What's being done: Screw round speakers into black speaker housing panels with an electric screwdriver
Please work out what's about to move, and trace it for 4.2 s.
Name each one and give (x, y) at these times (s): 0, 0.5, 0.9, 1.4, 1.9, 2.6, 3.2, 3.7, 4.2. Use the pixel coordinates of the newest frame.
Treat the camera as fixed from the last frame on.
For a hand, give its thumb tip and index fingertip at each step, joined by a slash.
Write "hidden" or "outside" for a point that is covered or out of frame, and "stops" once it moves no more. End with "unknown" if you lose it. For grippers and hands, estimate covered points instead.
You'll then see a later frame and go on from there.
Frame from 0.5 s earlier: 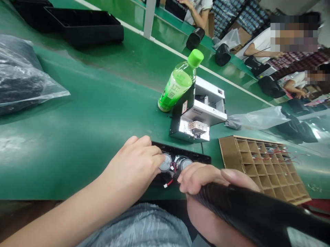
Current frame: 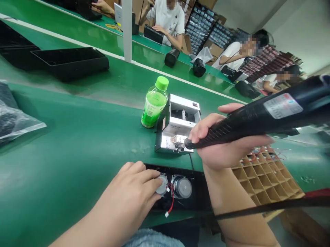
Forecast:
black electric screwdriver: (258, 118) (248, 151) (197, 158) (179, 156) (179, 159) (183, 158) (290, 155) (258, 119) (217, 224)
left hand: (156, 189)/(162, 182) (151, 209)/(142, 161) (157, 215)/(143, 161) (158, 218)/(143, 160) (158, 219)/(143, 159) (159, 217)/(145, 158) (149, 203)/(141, 158) (152, 207)/(141, 159) (156, 213)/(143, 159)
right hand: (315, 131)/(231, 107) outside/(245, 111) (253, 164)/(181, 134) (202, 143)/(173, 135) (204, 150)/(174, 137) (201, 183)/(162, 151) unknown

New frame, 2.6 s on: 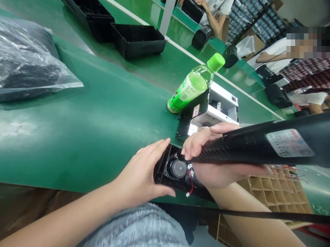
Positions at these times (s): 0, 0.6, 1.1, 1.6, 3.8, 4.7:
black electric screwdriver: (258, 144) hidden outside (312, 224) outside (280, 224)
left hand: (174, 196)/(171, 139) (162, 181)/(165, 139) (166, 185)/(164, 140) (169, 192)/(168, 140) (168, 187)/(168, 139) (171, 195)/(171, 139)

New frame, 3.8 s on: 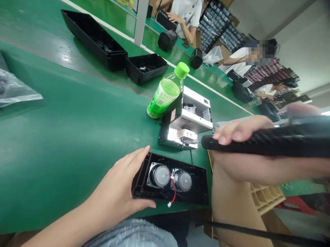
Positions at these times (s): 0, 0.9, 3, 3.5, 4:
black electric screwdriver: (273, 141) (236, 223) hidden (279, 157) (293, 152)
black speaker housing panel: (171, 180) (169, 181) (91, 155) outside (148, 23)
left hand: (152, 199)/(148, 148) (157, 207)/(151, 147) (56, 168)/(36, 117) (124, 27)/(123, 47) (180, 174)/(180, 142)
right hand: outside/(268, 115) (236, 216)/(215, 236) unknown

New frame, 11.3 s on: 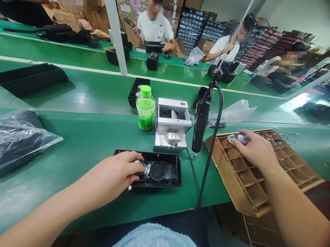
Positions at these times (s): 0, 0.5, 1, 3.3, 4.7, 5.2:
black electric screwdriver: (201, 120) (201, 120) (201, 120) (243, 118) (208, 137) (207, 137)
round speaker with red wire: (238, 140) (161, 169) stops
right hand: (234, 137)/(239, 133) (156, 181)/(156, 166) (168, 179)/(159, 172) (256, 119)/(227, 111) (264, 139)/(205, 116) (226, 143)/(191, 127)

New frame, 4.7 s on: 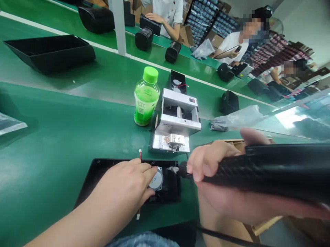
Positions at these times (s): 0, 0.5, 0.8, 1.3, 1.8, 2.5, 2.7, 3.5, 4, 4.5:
black electric screwdriver: (263, 168) (241, 158) (235, 157) (221, 163) (283, 171) (254, 123) (316, 182) (263, 212) (256, 221) outside
left hand: (148, 187)/(154, 176) (150, 182)/(154, 175) (149, 186)/(152, 176) (150, 186)/(151, 180) (143, 198)/(152, 169) (140, 207)/(148, 168) (146, 191)/(153, 179) (159, 187)/(167, 180) stops

